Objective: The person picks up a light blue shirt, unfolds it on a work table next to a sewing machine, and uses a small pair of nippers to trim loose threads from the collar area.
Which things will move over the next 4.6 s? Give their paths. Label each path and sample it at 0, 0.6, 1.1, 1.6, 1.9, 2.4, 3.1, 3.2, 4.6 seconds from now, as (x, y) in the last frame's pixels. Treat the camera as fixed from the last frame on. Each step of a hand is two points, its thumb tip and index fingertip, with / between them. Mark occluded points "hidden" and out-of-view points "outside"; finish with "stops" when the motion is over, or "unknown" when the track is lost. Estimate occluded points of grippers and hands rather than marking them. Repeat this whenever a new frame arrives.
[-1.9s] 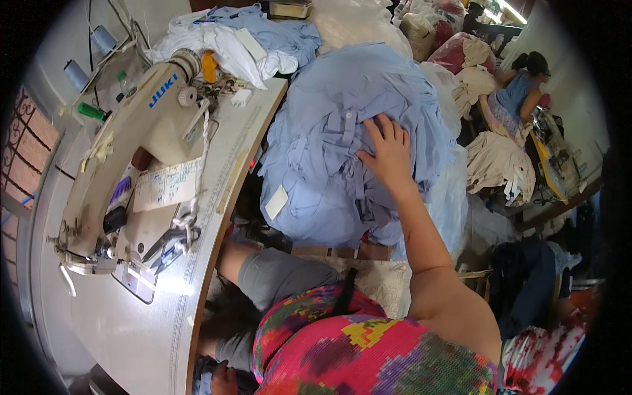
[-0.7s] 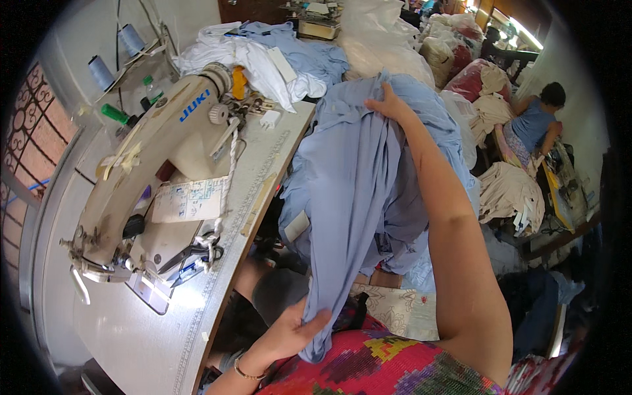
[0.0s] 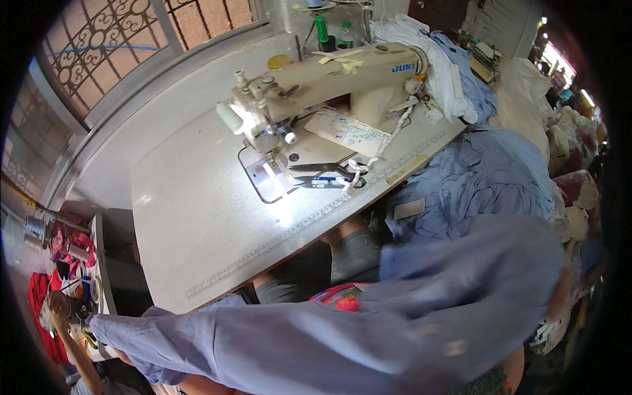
light blue shirt: (385, 331) (210, 236) (251, 226) (232, 233) (231, 234) (232, 232) (222, 236) stops
left hand: (132, 310)/(137, 299) (71, 263)/(76, 254) (208, 258)/(190, 246) (177, 243)/(169, 235) (206, 240)/(201, 230) (214, 231)/(211, 225) (244, 288)/(231, 270) (245, 288)/(231, 271) (257, 289)/(236, 276)
right hand: (490, 215)/(492, 178) (310, 308)/(282, 285) (278, 254)/(260, 238) (278, 236)/(269, 225) (236, 233)/(230, 220) (228, 220)/(232, 217) (223, 223)/(224, 221) (223, 223)/(224, 221) (219, 216)/(220, 219)

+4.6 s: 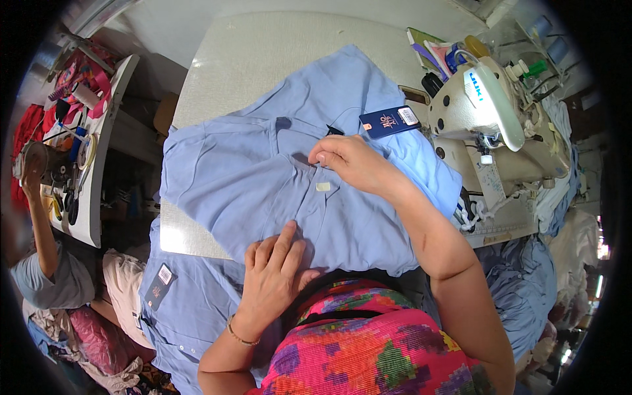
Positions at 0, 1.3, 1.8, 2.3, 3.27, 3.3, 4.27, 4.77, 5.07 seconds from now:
light blue shirt: (301, 178) (323, 185) (271, 169) (331, 161) (340, 162) stops
left hand: (318, 273)/(299, 244) (316, 201)/(316, 213) (128, 78)/(128, 76) (392, 161)/(385, 170) (399, 186)/(395, 193) stops
right hand: (321, 156)/(316, 157) (373, 213)/(368, 190) (229, 189)/(236, 163) (416, 251)/(408, 242) (406, 203)/(404, 201) stops

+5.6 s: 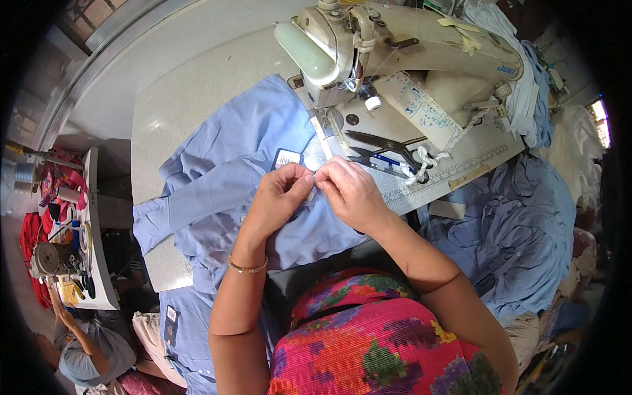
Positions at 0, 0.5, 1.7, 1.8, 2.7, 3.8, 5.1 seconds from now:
right hand: (321, 182)/(325, 179) (327, 189)/(331, 184) (324, 190)/(330, 183) (324, 188)/(331, 185) (328, 198)/(330, 195) (331, 179)/(333, 171) (326, 189)/(318, 175)

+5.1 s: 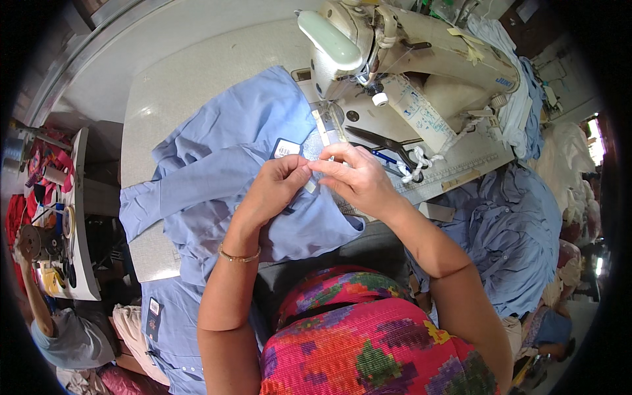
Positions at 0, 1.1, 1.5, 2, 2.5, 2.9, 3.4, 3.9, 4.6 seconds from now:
left hand: (311, 168)/(313, 176) (314, 167)/(311, 178) (313, 168)/(311, 180) (311, 167)/(309, 178) (312, 171)/(310, 164) (309, 184)/(313, 171) (302, 183)/(302, 176) (300, 196)/(299, 193) (276, 184)/(278, 173)
right hand: (325, 181)/(319, 166) (330, 178)/(327, 171) (331, 176)/(329, 170) (327, 176)/(325, 173) (320, 178)/(318, 176) (317, 180)/(314, 179) (315, 180)/(312, 180) (314, 191)/(310, 195) (319, 192)/(316, 194)

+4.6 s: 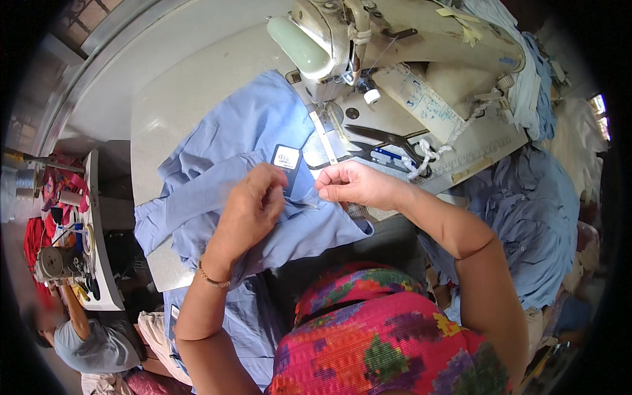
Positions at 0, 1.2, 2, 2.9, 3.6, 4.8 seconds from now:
light blue shirt: (237, 176) (240, 184) (238, 182) (242, 188) stops
small thread nippers with blue handle: (383, 156) (383, 156) (383, 156) hidden (339, 195) (334, 190)
left hand: (277, 192)/(277, 181) (302, 226)/(306, 222) (283, 203)/(283, 199) (313, 202)/(314, 204) (321, 197)/(320, 197) (321, 196)/(319, 195)
right hand: (320, 196)/(319, 198) (316, 212)/(314, 216) (322, 193)/(320, 195) (370, 161)/(357, 147) (348, 202)/(352, 191) (346, 194)/(353, 188)

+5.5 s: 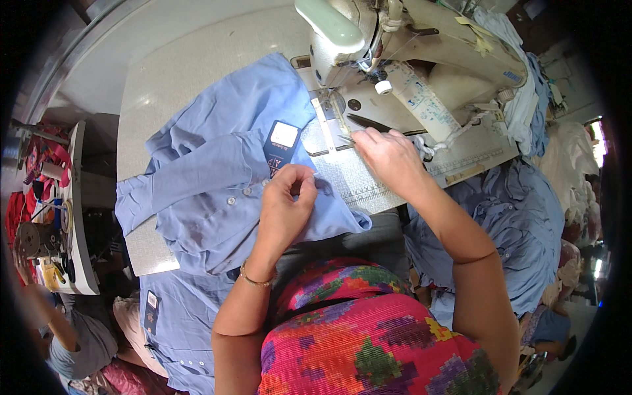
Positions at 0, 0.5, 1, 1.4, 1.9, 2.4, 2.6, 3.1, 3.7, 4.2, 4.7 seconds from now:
small thread nippers with blue handle: (354, 143) (370, 144) stops
left hand: (311, 180)/(311, 179) (329, 231)/(327, 228) (314, 190)/(311, 191) (307, 191)/(305, 192) (313, 191)/(310, 191) (310, 192)/(308, 192) (305, 189)/(304, 188) (312, 192)/(312, 189) (295, 187)/(303, 185) (301, 190)/(306, 186) (306, 190)/(306, 189)
right hand: (359, 152)/(360, 142) (324, 185)/(327, 181) (325, 192)/(328, 188) (323, 193)/(328, 187) (323, 193)/(327, 187) (323, 196)/(325, 190) (324, 193)/(327, 187) (323, 193)/(327, 189) (320, 208)/(308, 192) (318, 190)/(315, 182) (310, 187)/(310, 183)

